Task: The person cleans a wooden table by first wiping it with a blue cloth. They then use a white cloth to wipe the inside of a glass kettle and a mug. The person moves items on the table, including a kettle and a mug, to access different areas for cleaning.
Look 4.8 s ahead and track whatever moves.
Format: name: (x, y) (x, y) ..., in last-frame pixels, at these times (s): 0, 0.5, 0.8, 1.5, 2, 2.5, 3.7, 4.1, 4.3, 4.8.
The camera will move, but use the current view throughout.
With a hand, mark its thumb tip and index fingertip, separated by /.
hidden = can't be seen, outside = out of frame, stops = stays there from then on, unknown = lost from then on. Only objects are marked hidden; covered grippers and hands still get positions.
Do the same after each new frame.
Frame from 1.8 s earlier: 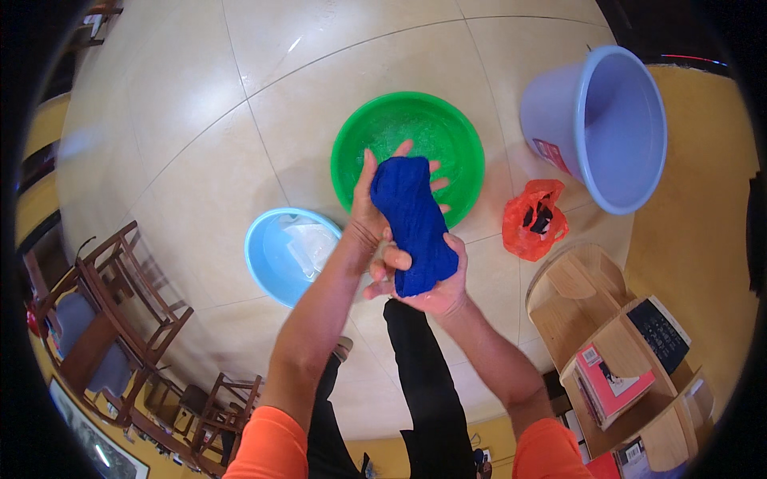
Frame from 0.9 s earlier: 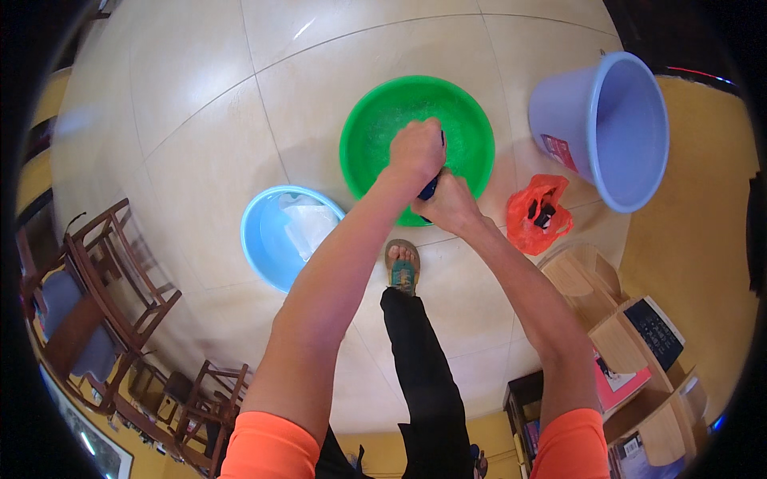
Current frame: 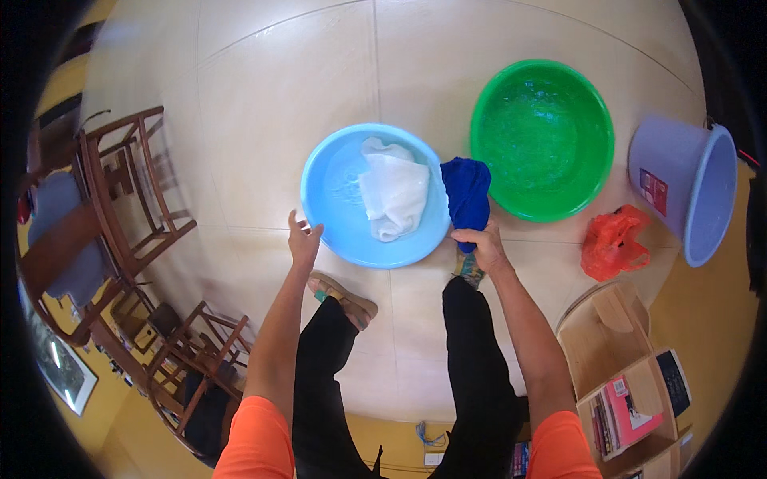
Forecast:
dark blue cloth: (467, 200) (418, 229) (242, 407) (92, 419) (79, 384) (82, 374) (93, 348) (95, 346) (84, 346) (90, 327)
light blue plastic basin: (376, 195) (339, 234) (227, 372) (127, 421) (109, 397) (108, 385) (111, 361) (114, 360) (117, 355) (117, 354)
left hand: (315, 227)/(297, 215) (303, 241)/(299, 238) (229, 351)/(226, 345) (146, 418)/(145, 414) (133, 405)/(132, 401) (131, 395)/(131, 391) (132, 374)/(131, 373) stops
right hand: (457, 235)/(459, 217) (424, 278)/(423, 245) (285, 448)/(273, 410) (107, 432)/(100, 412) (84, 387)/(84, 378) (84, 373)/(85, 368) (94, 349)/(97, 344) (96, 347)/(98, 341) (85, 344)/(89, 339) (90, 320)/(86, 316)

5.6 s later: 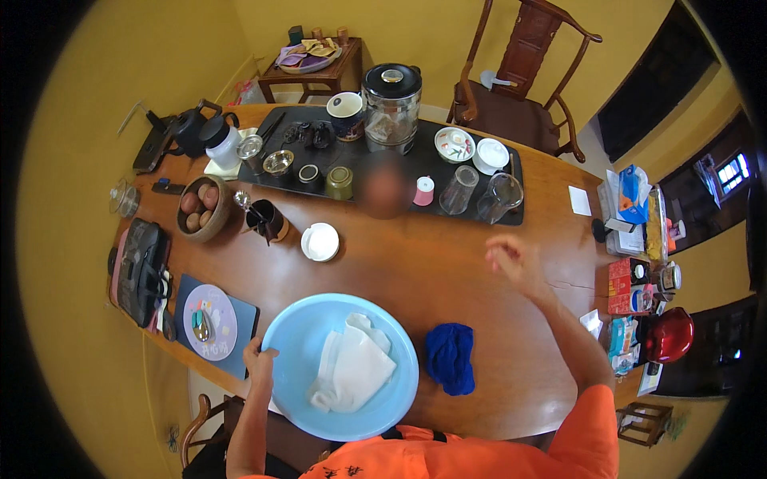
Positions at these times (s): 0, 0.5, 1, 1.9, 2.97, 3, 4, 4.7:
glass kettle with black handle: (391, 113) (391, 113) (391, 113) (391, 113) (391, 113) (391, 113) (404, 118) (473, 61)
round black kettle lid: (392, 80) (392, 80) (392, 80) (392, 80) (392, 80) (392, 80) (408, 85) (540, 16)
right hand: (496, 250)/(490, 246) (482, 136)/(485, 123) (452, 142)/(463, 134) (461, 128)/(472, 131) (437, 84)/(433, 65) (433, 80)/(428, 59) (435, 88)/(431, 85) (536, 38)/(531, 26)

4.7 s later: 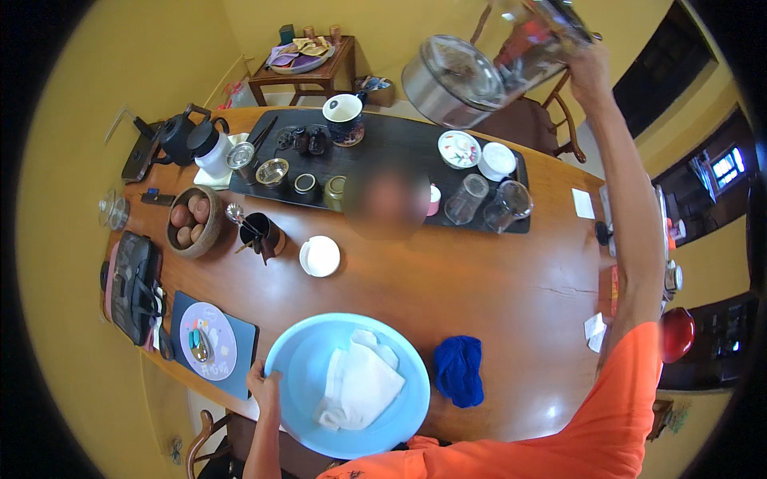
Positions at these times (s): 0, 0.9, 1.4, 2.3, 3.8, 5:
glass kettle with black handle: (489, 62) (575, 308) (564, 304) stops
round black kettle lid: (561, 17) (609, 302) (598, 301) stops
dark patterned mug with white interior: (344, 120) (344, 120) (348, 118) (363, 135) (495, 406) (460, 452)
left hand: (277, 375)/(272, 373) (312, 207)/(304, 193) (344, 131)/(337, 106) (341, 167)/(349, 157) (399, 409)/(409, 400) (357, 457)/(359, 449)
right hand: (552, 39)/(547, 26) (611, 317)/(610, 310) (604, 317)/(600, 312) (597, 320)/(599, 311) (521, 427)/(504, 430) (493, 454)/(490, 453)

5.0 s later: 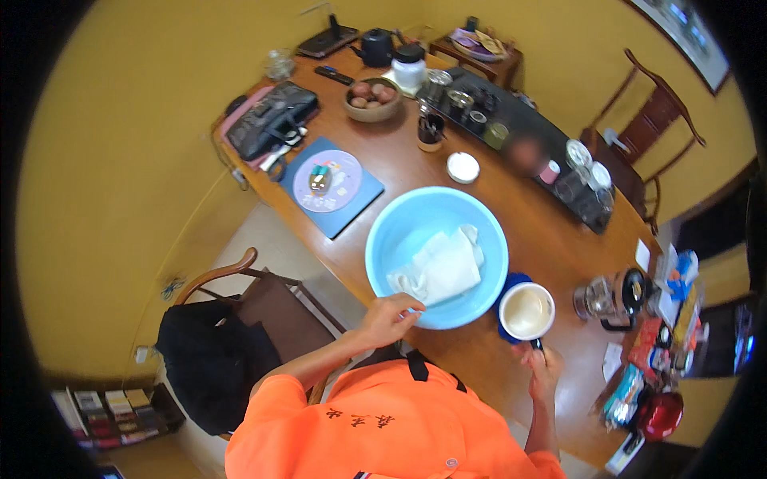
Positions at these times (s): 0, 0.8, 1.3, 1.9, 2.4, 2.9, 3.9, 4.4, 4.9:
dark patterned mug with white interior: (526, 313) (525, 348) (515, 339) (520, 345) (541, 366) (547, 355) stops
left hand: (415, 314)/(420, 308) (421, 322)/(426, 319) (426, 306)/(435, 295) (434, 297)/(437, 294) (453, 305)/(452, 305) (468, 308)/(468, 308) (561, 298)/(572, 271) (611, 316)/(625, 256) (610, 316)/(624, 267)
right hand: (535, 352)/(525, 361) (526, 390)/(511, 398) (524, 377)/(513, 394) (519, 382)/(507, 397) (528, 392)/(513, 403) (532, 380)/(519, 390) (631, 291)/(638, 288) (626, 290)/(630, 287) (626, 293)/(631, 289)

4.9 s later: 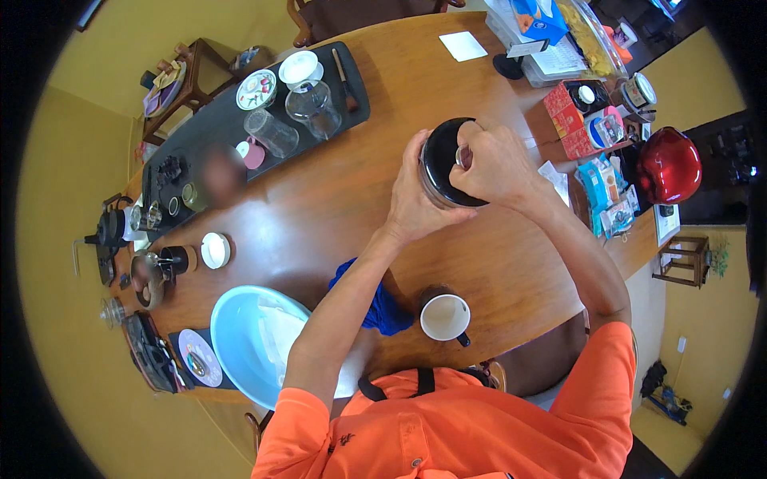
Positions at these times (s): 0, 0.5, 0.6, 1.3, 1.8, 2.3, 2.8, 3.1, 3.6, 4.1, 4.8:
glass kettle with black handle: (451, 175) (451, 176) (454, 179) (450, 181) (450, 184) (450, 189) (456, 193) (457, 193) (439, 193) (434, 189) (442, 202)
round black kettle lid: (461, 160) (463, 163) (466, 164) (465, 166) (461, 171) (467, 172) (471, 176) (467, 178) (440, 184) (435, 184) (445, 198)
left hand: (473, 214)/(425, 133) (470, 211)/(430, 132) (439, 171)/(433, 131) (427, 145)/(445, 132) (433, 167)/(449, 131) (434, 171)/(453, 131) (438, 169)/(455, 134) (438, 175)/(450, 138) (422, 212)/(402, 178) (445, 247)/(413, 133) (450, 255)/(434, 141)
right hand: (465, 165)/(469, 143) (469, 167)/(474, 146) (469, 167)/(475, 146) (469, 171)/(475, 154) (471, 174)/(473, 157) (474, 171)/(476, 155) (481, 174)/(478, 155) (478, 176)/(475, 159) (456, 188)/(454, 161) (439, 191)/(440, 170) (455, 206)/(444, 193)

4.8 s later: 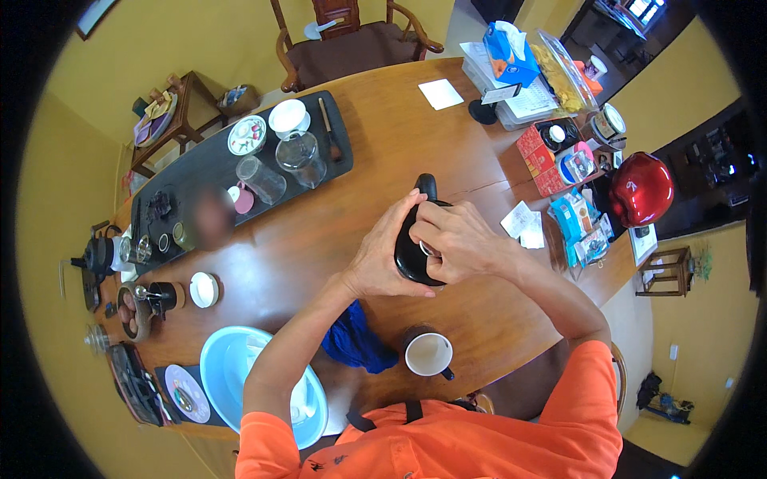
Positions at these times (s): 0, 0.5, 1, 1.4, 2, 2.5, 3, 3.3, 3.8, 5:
glass kettle with black handle: (423, 245) (414, 252) (408, 246) (410, 245) (417, 251) (419, 255) (424, 260) (432, 252) (418, 245) (412, 257)
round black kettle lid: (427, 243) (424, 243) (419, 237) (424, 237) (430, 246) (432, 249) (440, 257) (487, 214) (523, 258) (478, 276)
left hand: (432, 293)/(416, 191) (384, 198)/(430, 175) (376, 218)/(385, 209) (383, 228)/(391, 213) (392, 227)/(398, 218) (396, 231)/(400, 224) (401, 233)/(404, 227) (394, 232)/(396, 226) (370, 241)/(370, 236) (362, 287)/(363, 269)
right hand: (435, 249)/(426, 238) (437, 250)/(431, 231) (426, 242)/(422, 221) (426, 246)/(425, 228) (433, 253)/(429, 237) (439, 254)/(435, 243) (442, 263)/(440, 247) (493, 214)/(495, 202) (544, 251)/(524, 238) (502, 284)/(498, 285)

